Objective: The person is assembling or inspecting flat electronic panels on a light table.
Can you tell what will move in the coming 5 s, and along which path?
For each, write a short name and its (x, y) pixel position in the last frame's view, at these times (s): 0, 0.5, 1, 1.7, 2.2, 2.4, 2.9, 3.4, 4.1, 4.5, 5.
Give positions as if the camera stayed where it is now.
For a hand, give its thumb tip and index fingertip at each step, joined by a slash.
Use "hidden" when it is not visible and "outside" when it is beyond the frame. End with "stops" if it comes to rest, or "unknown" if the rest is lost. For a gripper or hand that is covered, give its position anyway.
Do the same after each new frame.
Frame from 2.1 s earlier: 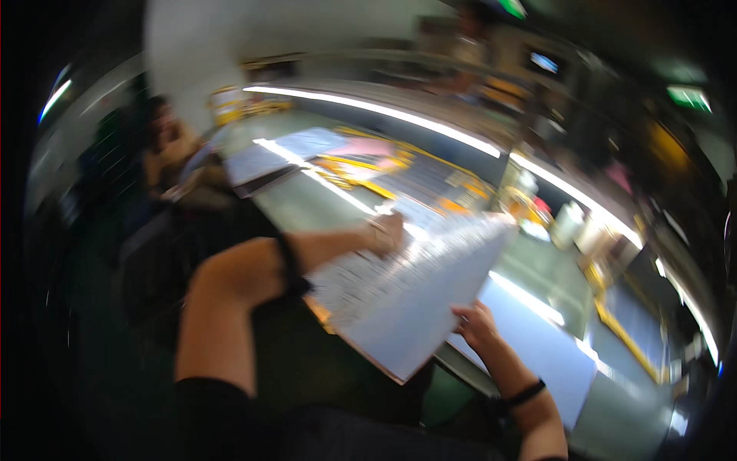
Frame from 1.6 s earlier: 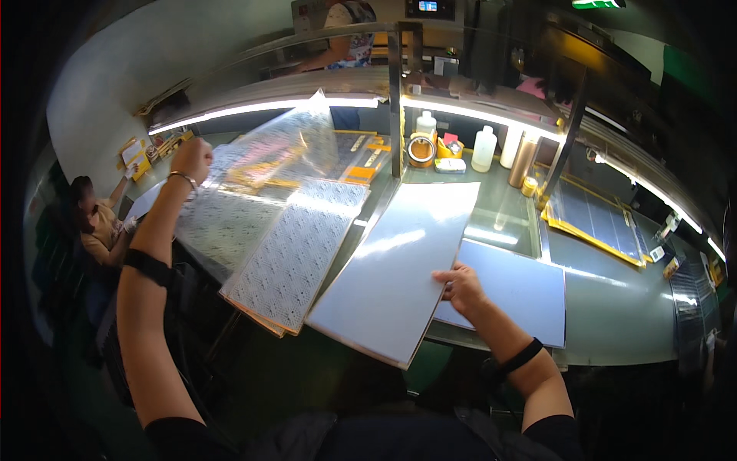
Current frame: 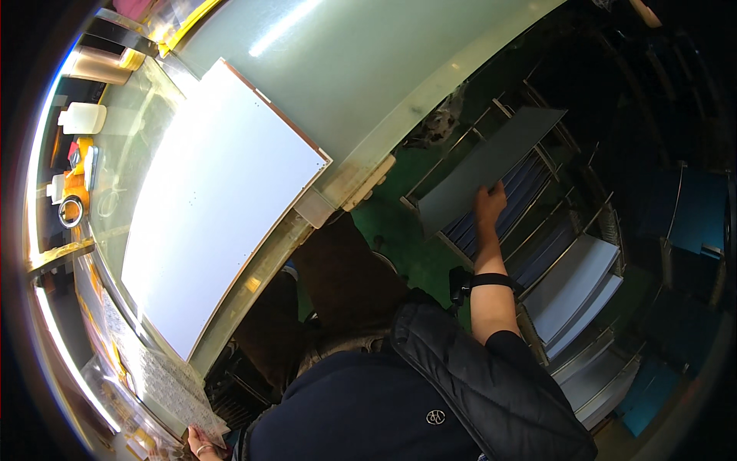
light blue copper-edged panel: (486, 168) (481, 163) (477, 159) (466, 163) hidden hidden hidden hidden hidden hidden hidden
transparent film with black circular patterns: (167, 386) (164, 390) (157, 376) (158, 376) (165, 392) (127, 369) (200, 346) (219, 322) (200, 329) (170, 268) (188, 256)
left hand: (186, 425)/(189, 425) (170, 394)/(172, 392) (149, 380)/(150, 378) (129, 381)/(127, 378) (156, 437)/(150, 435) (190, 455)/(176, 447) (257, 411)/(248, 406) (252, 407)/(256, 399) (228, 408)/(223, 396) (162, 352)/(133, 326) (188, 354)/(169, 334)
right hand: (486, 186)/(491, 178) (481, 177)/(487, 167) (483, 168)/(488, 159) (470, 163)/(479, 159) (500, 156)/(503, 153) (549, 120)/(552, 107) (259, 210)/(266, 228) (267, 214)/(276, 188) (310, 203)/(306, 174) (290, 70)/(283, 56) (326, 86)/(321, 66)

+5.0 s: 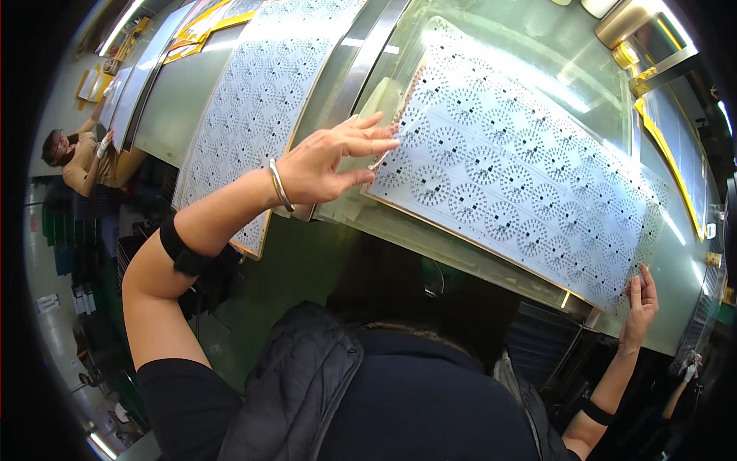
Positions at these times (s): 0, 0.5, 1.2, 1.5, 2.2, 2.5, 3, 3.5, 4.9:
transparent film with black circular patterns: (524, 179) (519, 162) (521, 161) (519, 164) (546, 192) (544, 191) (542, 188) (529, 173) (513, 182)
left hand: (367, 174)/(401, 142) (365, 174)/(401, 141) (360, 175)/(402, 139) (359, 177)/(400, 140) (346, 185)/(388, 142) (344, 186)/(384, 143) (344, 185)/(386, 138) (368, 194)/(376, 156) (406, 76)/(418, 56)
right hand: (636, 279)/(640, 265) (638, 277)/(642, 264) (647, 279)/(647, 260) (648, 239)/(650, 218) (643, 212)/(642, 192) (640, 208)/(637, 186) (638, 209)/(635, 187) (614, 247)/(642, 192) (597, 310)/(631, 258)

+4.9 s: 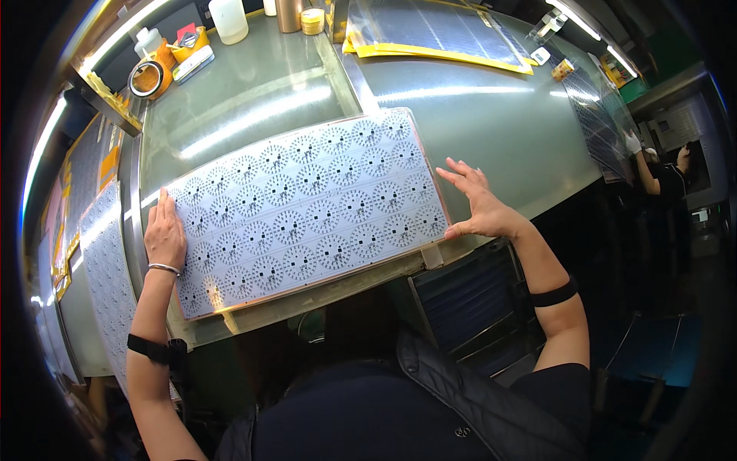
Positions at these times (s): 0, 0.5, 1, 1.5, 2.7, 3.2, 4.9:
transparent film with black circular patterns: (302, 213) (276, 211) (271, 213) (283, 247) hidden hidden hidden
light blue copper-edged panel: (302, 213) (286, 209) (286, 194) (294, 225) hidden hidden hidden
light blue copper-edged panel: (112, 282) (112, 282) (112, 282) (112, 282) (112, 282) (123, 293) (225, 226)
transparent film with black circular patterns: (112, 282) (112, 282) (112, 282) (112, 282) (112, 282) (123, 293) (225, 226)
left hand: (172, 218)/(169, 197) (193, 211)/(163, 190) (189, 274)/(156, 247) (225, 346)/(228, 342) unknown
right hand: (447, 242)/(442, 171) (375, 194)/(368, 150) (440, 195)/(441, 161) (443, 214)/(441, 193) (494, 177)/(505, 160) (394, 169)/(384, 147) (257, 257)/(243, 250)

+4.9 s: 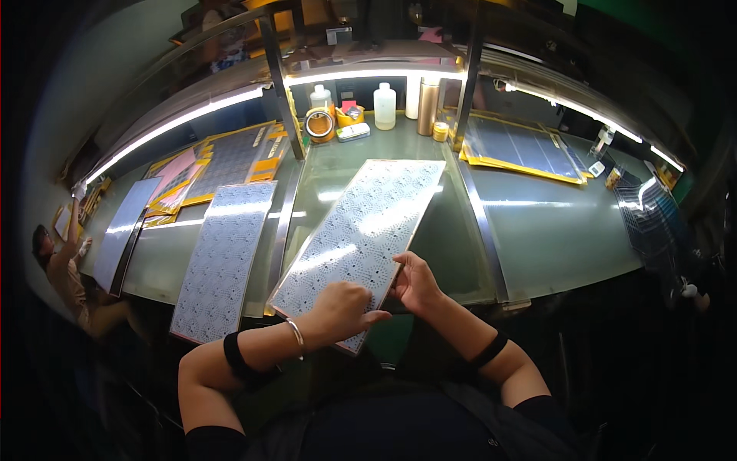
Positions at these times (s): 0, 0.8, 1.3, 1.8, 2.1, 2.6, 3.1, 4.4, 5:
light blue copper-edged panel: (363, 244) (390, 249) (415, 252) (586, 277) (642, 352) (545, 373) (536, 366) (524, 362) hidden
transparent film with black circular patterns: (363, 244) (373, 230) (355, 219) (332, 232) (319, 232) (298, 235) (289, 239) (277, 236) (266, 242)
left hand: (380, 309)/(365, 304) (366, 242)/(363, 242) (322, 175)/(324, 181) (273, 217)/(275, 222) (268, 236)/(269, 240) (262, 254)/(263, 250) (259, 252)/(259, 247) (259, 261)/(258, 258) (236, 268)/(236, 264)
right hand: (396, 256)/(383, 253) (421, 258)/(417, 256) (455, 259)/(452, 256) (617, 321)/(619, 309) (630, 382)/(633, 380) (530, 382)/(534, 380) (522, 377)/(525, 376) (523, 362)/(525, 368) (499, 382)/(501, 385)

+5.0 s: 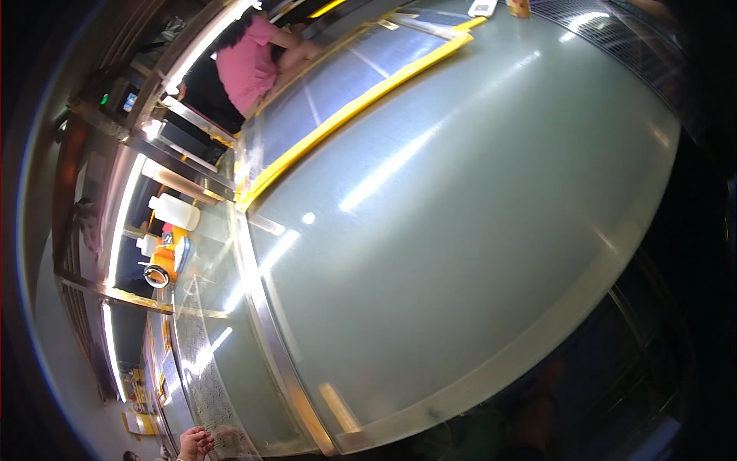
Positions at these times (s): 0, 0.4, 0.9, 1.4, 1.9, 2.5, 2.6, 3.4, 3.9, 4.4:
transparent film with black circular patterns: (213, 386) (215, 390) (209, 331) (215, 338) (220, 369) (226, 371) (228, 370) (204, 387) (202, 391) (161, 375)
light blue copper-edged panel: hidden hidden hidden (549, 368) (638, 379) (557, 178) (536, 175) (434, 189) stops
left hand: (196, 433)/(198, 427) (202, 438)/(206, 432) (183, 395)/(187, 392) (186, 410)/(190, 407) (209, 425)/(212, 418) (213, 424)/(214, 418) (215, 421)/(217, 415) (193, 426)/(194, 420) (184, 436)/(183, 427) (157, 425)/(156, 419)
right hand: (543, 357)/(549, 356) (554, 359)/(558, 362) (550, 348)/(555, 353) (563, 362)/(564, 364) (656, 410)/(652, 420) (671, 239)/(664, 225) (629, 213)/(616, 202) (496, 418)/(504, 416) (496, 407)/(498, 408) (579, 372)/(595, 365)

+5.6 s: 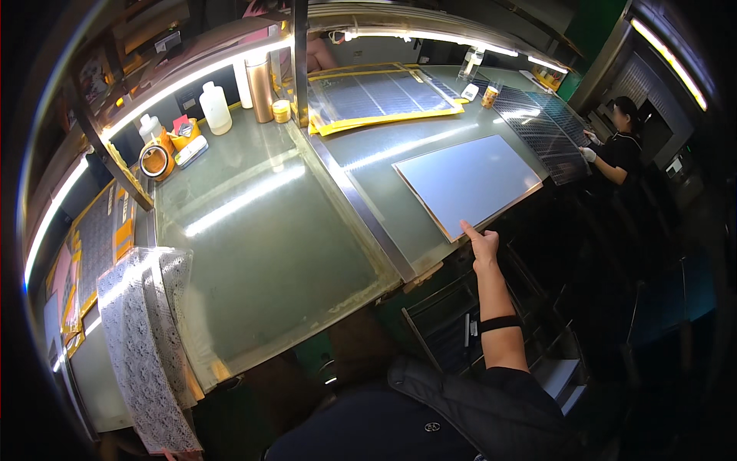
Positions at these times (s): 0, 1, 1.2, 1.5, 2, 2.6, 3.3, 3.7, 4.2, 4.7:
transparent film with black circular patterns: (147, 346) (130, 345) (134, 346) (131, 347) (134, 352) (136, 348) (141, 357) (139, 368) (118, 379) (146, 269)
light blue copper-edged panel: (470, 184) (465, 189) (471, 183) (470, 184) (472, 182) (478, 188) (486, 172) (383, 175) (289, 228) (277, 249)
left hand: (172, 452)/(171, 442) (167, 443)/(169, 437) (165, 443)/(173, 438) (165, 444)/(173, 441) (167, 451)/(175, 448) (164, 452)/(170, 449) (169, 451)/(165, 445) outside/(158, 455) outside/(149, 454) (142, 424)/(125, 413)
right hand: (466, 223)/(476, 229) (445, 262)/(449, 248) (455, 249)/(456, 238) (481, 229)/(492, 235) (471, 233)/(473, 237) (488, 248)/(488, 243) (488, 205)/(482, 206) (366, 240)/(362, 242) (261, 336)/(257, 339) (353, 248)/(348, 230)

